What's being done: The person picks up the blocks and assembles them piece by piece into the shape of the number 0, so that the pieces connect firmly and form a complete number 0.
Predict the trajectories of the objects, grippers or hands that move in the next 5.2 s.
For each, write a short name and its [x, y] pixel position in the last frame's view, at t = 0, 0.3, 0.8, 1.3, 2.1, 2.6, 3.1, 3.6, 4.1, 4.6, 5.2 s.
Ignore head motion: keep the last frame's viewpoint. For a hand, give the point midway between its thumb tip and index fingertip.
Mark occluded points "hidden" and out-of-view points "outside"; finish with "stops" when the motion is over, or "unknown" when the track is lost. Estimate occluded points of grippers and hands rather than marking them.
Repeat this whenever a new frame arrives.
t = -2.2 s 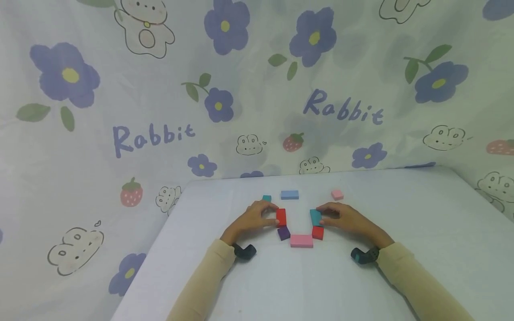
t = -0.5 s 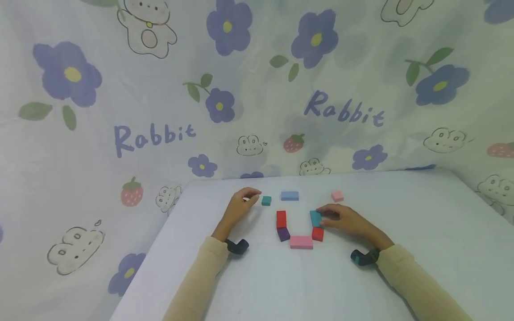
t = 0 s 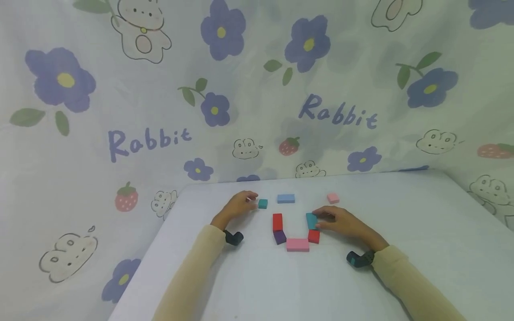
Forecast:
small teal square block: [263, 203] [264, 203] [264, 203] [270, 203] [280, 206] stops
left hand: [249, 202] [252, 203] [253, 204] [259, 203] [270, 208] [271, 207] [271, 208] [270, 207] [270, 215] stops
right hand: [307, 222] [307, 222] [307, 221] [307, 222] [307, 222] [307, 222] [307, 222] [307, 222] [307, 222] [307, 221] [311, 212]

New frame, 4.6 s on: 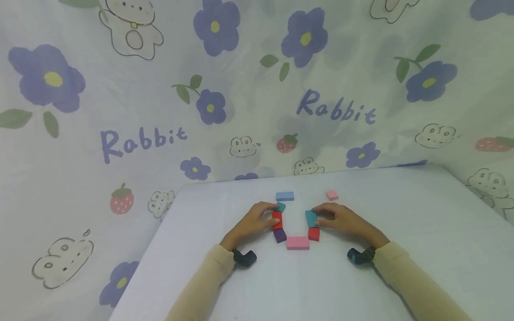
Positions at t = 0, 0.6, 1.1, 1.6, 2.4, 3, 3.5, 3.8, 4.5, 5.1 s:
small pink square block: [332, 194] [332, 194] [332, 194] [332, 195] [333, 195] [317, 195] [307, 199] [304, 203] stops
right hand: [306, 219] [310, 210] [335, 194] [326, 195] [328, 197] [312, 197] [302, 201] [298, 204] stops

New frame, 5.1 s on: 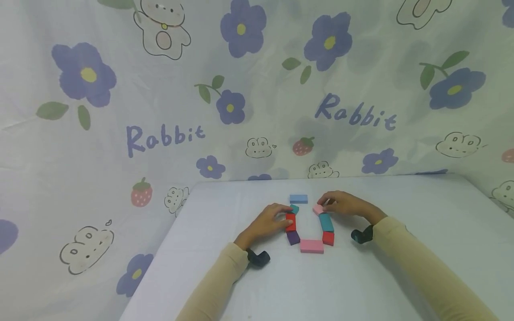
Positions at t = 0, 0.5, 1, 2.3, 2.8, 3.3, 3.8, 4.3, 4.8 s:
right hand: [313, 209] [313, 210] [309, 200] [286, 200] [292, 198] [293, 204] [292, 206] stops

